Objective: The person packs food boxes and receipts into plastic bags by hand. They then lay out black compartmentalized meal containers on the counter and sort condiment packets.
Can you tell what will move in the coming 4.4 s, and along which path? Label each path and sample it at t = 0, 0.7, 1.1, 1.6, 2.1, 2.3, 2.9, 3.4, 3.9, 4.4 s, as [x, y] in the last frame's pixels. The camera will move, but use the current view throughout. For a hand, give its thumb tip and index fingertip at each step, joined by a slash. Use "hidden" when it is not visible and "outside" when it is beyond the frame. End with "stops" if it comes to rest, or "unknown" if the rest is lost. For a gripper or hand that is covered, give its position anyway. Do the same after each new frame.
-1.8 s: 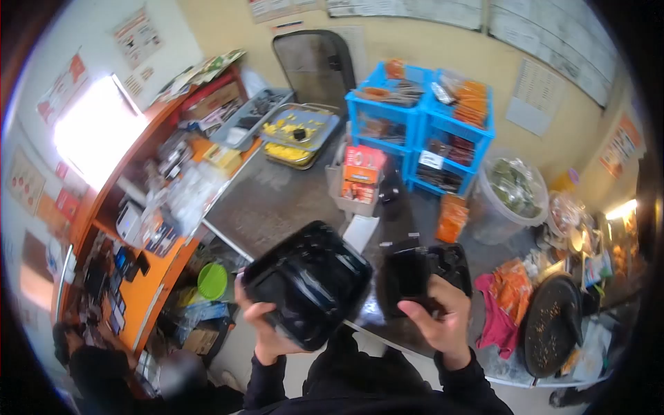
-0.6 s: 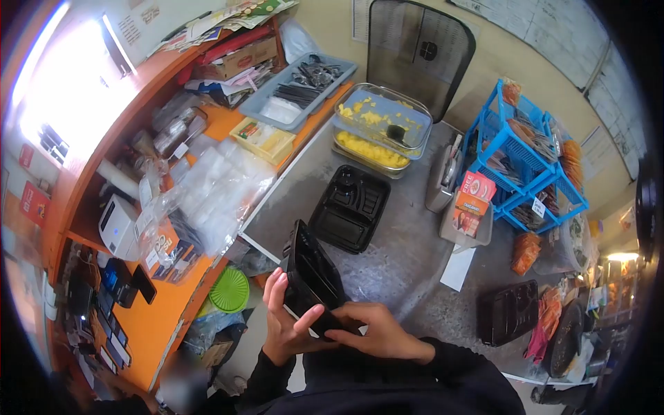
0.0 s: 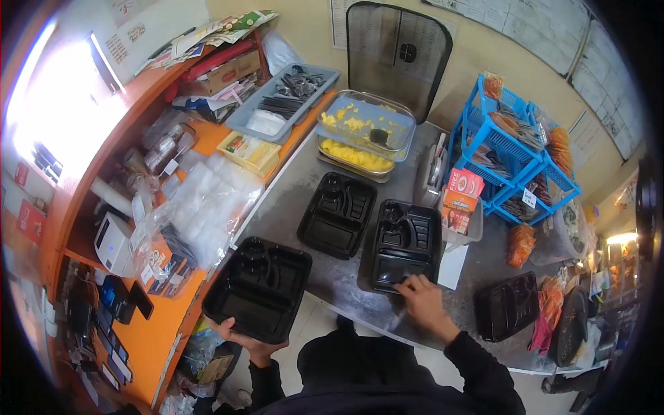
black compartment meal tray: [337, 215] [304, 190] stops
black compartment meal tray: [406, 247] [357, 211] stops
black compartment meal tray: hidden hidden hidden hidden [277, 264] [265, 248] stops
black compartment meal tray: [257, 288] [273, 259] [279, 279] [271, 293] [219, 320] [211, 337] [224, 351] [217, 347] [220, 317] [227, 309]
left hand: [276, 323]/[231, 321] [286, 295]/[245, 280] [306, 321]/[264, 313] [299, 330]/[252, 330] [249, 340]/[204, 350] [235, 354]/[199, 370] [249, 368]/[211, 381] [238, 363]/[201, 379] [228, 322]/[198, 326] [234, 314]/[203, 319]
right hand: [403, 294]/[397, 284] [345, 248]/[343, 233] [290, 333]/[278, 318] [280, 345]/[281, 332] [258, 307]/[248, 289] [244, 286]/[239, 273] [239, 285]/[235, 267] [390, 174]/[389, 171] [386, 176]/[391, 172] [389, 167]/[390, 168]

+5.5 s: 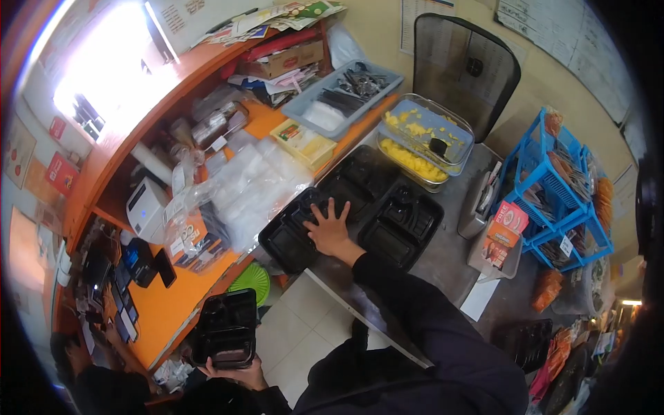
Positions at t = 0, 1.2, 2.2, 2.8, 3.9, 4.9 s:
black compartment meal tray: hidden hidden [387, 316] [364, 288] [375, 298] [375, 298]
black compartment meal tray: [226, 328] [336, 312] [295, 331] [230, 333] [272, 323] [310, 314]
left hand: [243, 346]/[206, 357] [357, 366]/[320, 358] [316, 377]/[272, 354] [251, 366]/[198, 360] [272, 360]/[214, 348] [305, 342]/[245, 335]
right hand: [311, 236]/[306, 224] [343, 382]/[335, 362] [388, 363]/[407, 365] [341, 333]/[364, 323] [422, 337]/[420, 330] [463, 217]/[465, 214]

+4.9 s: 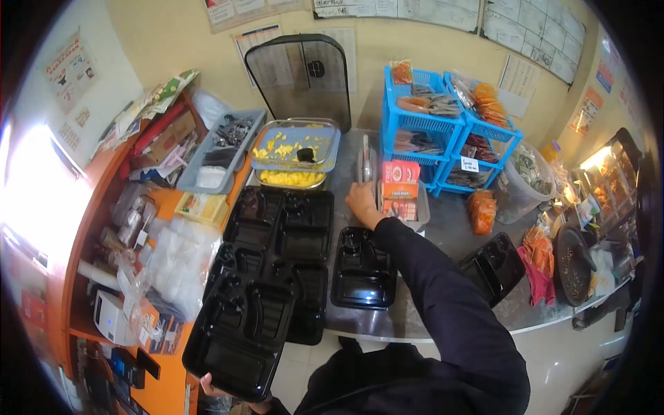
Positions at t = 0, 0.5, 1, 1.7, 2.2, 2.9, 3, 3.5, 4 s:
black compartment meal tray: [364, 268] [364, 268] [364, 268] [364, 268] [364, 236] [365, 224] stops
black compartment meal tray: [241, 335] [234, 326] [263, 308] [356, 357] [364, 314] [348, 312] [346, 316] [347, 300] [351, 302]
clear plastic tub with flyers: [402, 196] [402, 196] [400, 198] [439, 210] [458, 215] [479, 247] [484, 246] [498, 193] [424, 59]
narrow gray utensil holder: [365, 171] [364, 155] [364, 164] stops
left hand: [250, 360]/[200, 369] [249, 347]/[201, 359] [274, 335]/[224, 338] [343, 375]/[301, 372] [392, 353]/[354, 347] [347, 352]/[344, 357] [347, 355]/[343, 361] [348, 338]/[343, 341] [343, 342]/[334, 340]
right hand: [354, 199]/[356, 196] [349, 182]/[350, 173] [422, 210]/[428, 207] [468, 226]/[465, 225] [491, 227]/[485, 225] [514, 256]/[507, 253] [517, 257]/[512, 254] [540, 199]/[531, 199] [447, 57]/[442, 63]

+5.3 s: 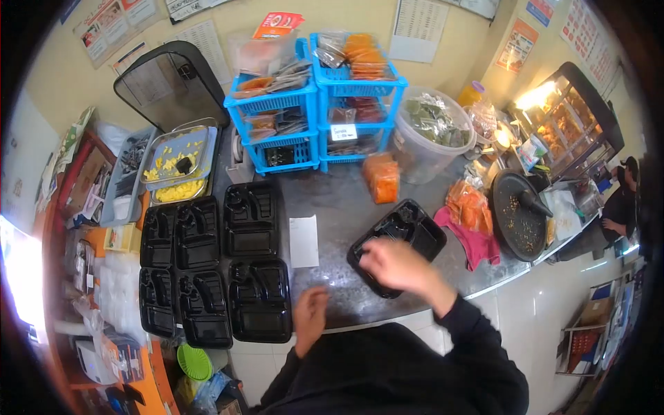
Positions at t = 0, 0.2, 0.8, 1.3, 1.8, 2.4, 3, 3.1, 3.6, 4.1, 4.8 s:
stack of black meal trays: [399, 244] [398, 246] [409, 260] [419, 257] [413, 253] [411, 259] [430, 260] [438, 263] [443, 260] [459, 268] [467, 263]
black compartment meal tray: hidden hidden hidden [387, 225] [310, 205] stops
black compartment meal tray: hidden hidden hidden hidden hidden hidden hidden [435, 258] [372, 240] [381, 236] [382, 235]
left hand: [323, 303]/[318, 289] [369, 301]/[346, 262] [403, 309]/[365, 270] [398, 310]/[399, 291] [398, 312]/[402, 304] [345, 347]/[347, 346] [392, 321]/[382, 309] [400, 297]/[391, 287] [436, 300]/[429, 279] [452, 311]/[449, 286] [473, 307]/[474, 304]
right hand: [370, 257]/[366, 247] [373, 284]/[372, 270] [404, 307]/[404, 298] [393, 289]/[385, 274] [315, 246]/[311, 228] [399, 304]/[397, 290] [446, 305]/[445, 299] [458, 299]/[458, 292] [400, 280]/[399, 277] [410, 286]/[411, 265] [493, 302]/[492, 298]

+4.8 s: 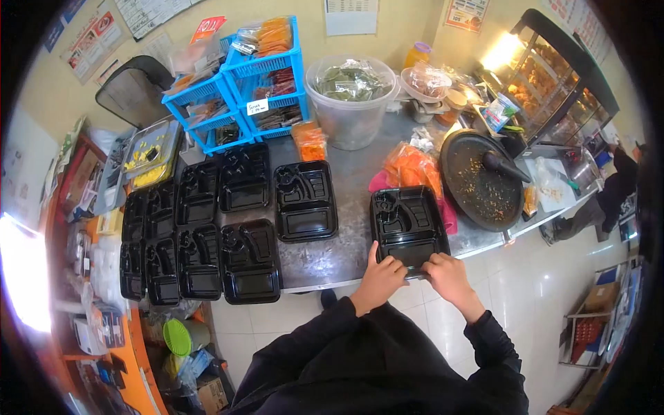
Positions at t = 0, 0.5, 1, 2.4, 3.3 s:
black compartment meal tray: [409, 228] [320, 279] [316, 273] [311, 259] [311, 259]
bundle of orange sauce packets: [309, 141] [309, 141] [309, 141] [308, 141] [296, 128]
left hand: [400, 277]/[402, 273] [313, 331]/[321, 324] [312, 326]/[311, 313] [299, 139]/[301, 131] [297, 147]/[293, 117]
right hand: [429, 274]/[427, 269] [344, 323]/[341, 320] [327, 303]/[324, 289] [310, 162]/[324, 145] [312, 143]/[309, 118]

